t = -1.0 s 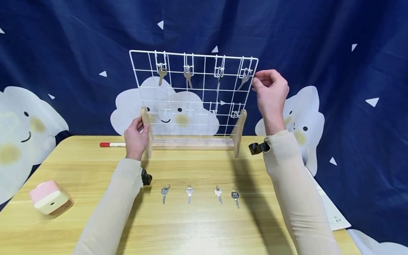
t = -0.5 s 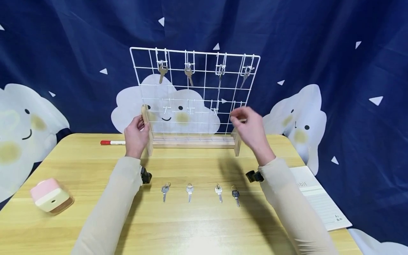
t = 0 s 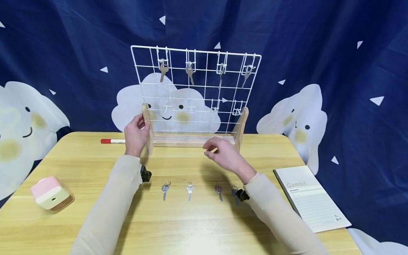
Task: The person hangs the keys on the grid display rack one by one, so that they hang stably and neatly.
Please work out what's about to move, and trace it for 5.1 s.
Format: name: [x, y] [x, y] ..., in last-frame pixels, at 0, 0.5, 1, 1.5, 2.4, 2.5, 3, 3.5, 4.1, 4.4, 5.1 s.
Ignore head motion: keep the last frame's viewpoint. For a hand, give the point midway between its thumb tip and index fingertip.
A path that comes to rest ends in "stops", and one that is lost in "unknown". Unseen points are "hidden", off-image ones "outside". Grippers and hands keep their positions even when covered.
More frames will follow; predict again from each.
silver key with ring: [165, 191] [165, 191] [165, 191] [165, 190] [168, 188] [168, 184] [171, 168] [171, 157] [170, 144] [169, 138] [168, 122]
right hand: [203, 151] [186, 169] [173, 179] [168, 183] [166, 180] [166, 177] [169, 161] [169, 149] [169, 135] [168, 128] [167, 111]

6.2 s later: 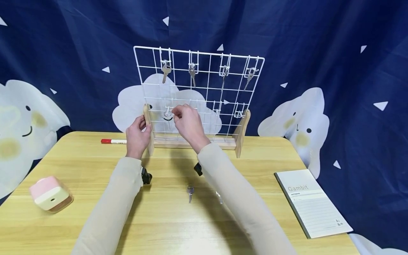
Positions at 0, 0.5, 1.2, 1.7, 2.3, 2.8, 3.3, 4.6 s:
silver key with ring: [191, 194] [191, 194] [191, 194] [191, 194] [190, 194] [191, 194] [194, 195] [190, 169]
right hand: [172, 114] [176, 130] [188, 165] [189, 184] [187, 189] [189, 189] [189, 188] [188, 165]

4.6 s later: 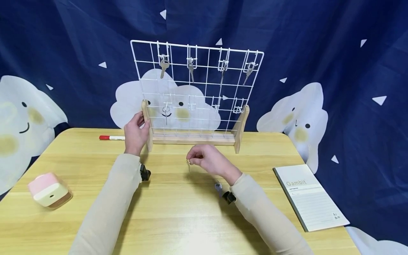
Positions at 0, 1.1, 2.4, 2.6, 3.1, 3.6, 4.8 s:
silver key with ring: [189, 165] [192, 150] [192, 129] [193, 125] [192, 118] [191, 116] [191, 115]
right hand: [187, 161] [190, 142] [192, 119] [192, 115] [192, 108] [193, 109] [215, 157]

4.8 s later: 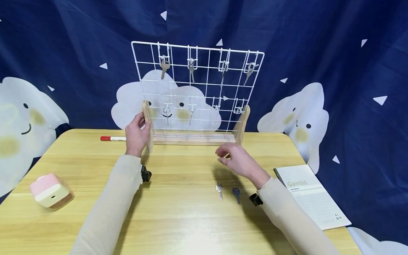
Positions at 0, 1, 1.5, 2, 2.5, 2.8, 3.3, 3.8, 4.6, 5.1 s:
silver key with ring: [219, 190] [219, 190] [221, 185] [220, 175] [220, 166] [220, 160] [220, 151] [220, 144] [219, 129] [218, 119]
right hand: [216, 157] [216, 183] [219, 177] [219, 171] [220, 162] [220, 156] [221, 148] [221, 138] [220, 123] [220, 114]

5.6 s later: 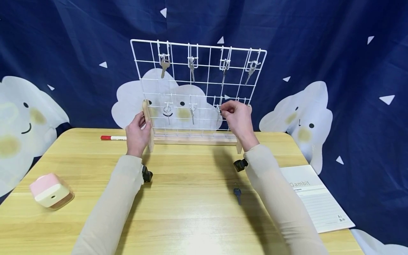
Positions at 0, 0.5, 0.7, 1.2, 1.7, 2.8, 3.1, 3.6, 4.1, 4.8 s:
dark-headed key with ring: [238, 194] [238, 194] [238, 194] [238, 194] [238, 194] [238, 195] [241, 198] [240, 195] [235, 182] [236, 167]
right hand: [221, 110] [222, 110] [224, 112] [232, 135] [239, 157] [235, 187] [237, 189] [238, 186] [236, 177] [237, 163]

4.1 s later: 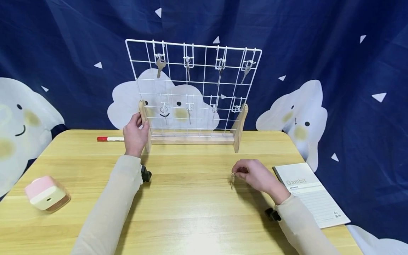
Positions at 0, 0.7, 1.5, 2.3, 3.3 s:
dark-headed key with ring: [232, 181] [233, 166] [239, 146] [241, 126] [237, 116]
right hand: [233, 176] [234, 162] [239, 140] [244, 117] [241, 111]

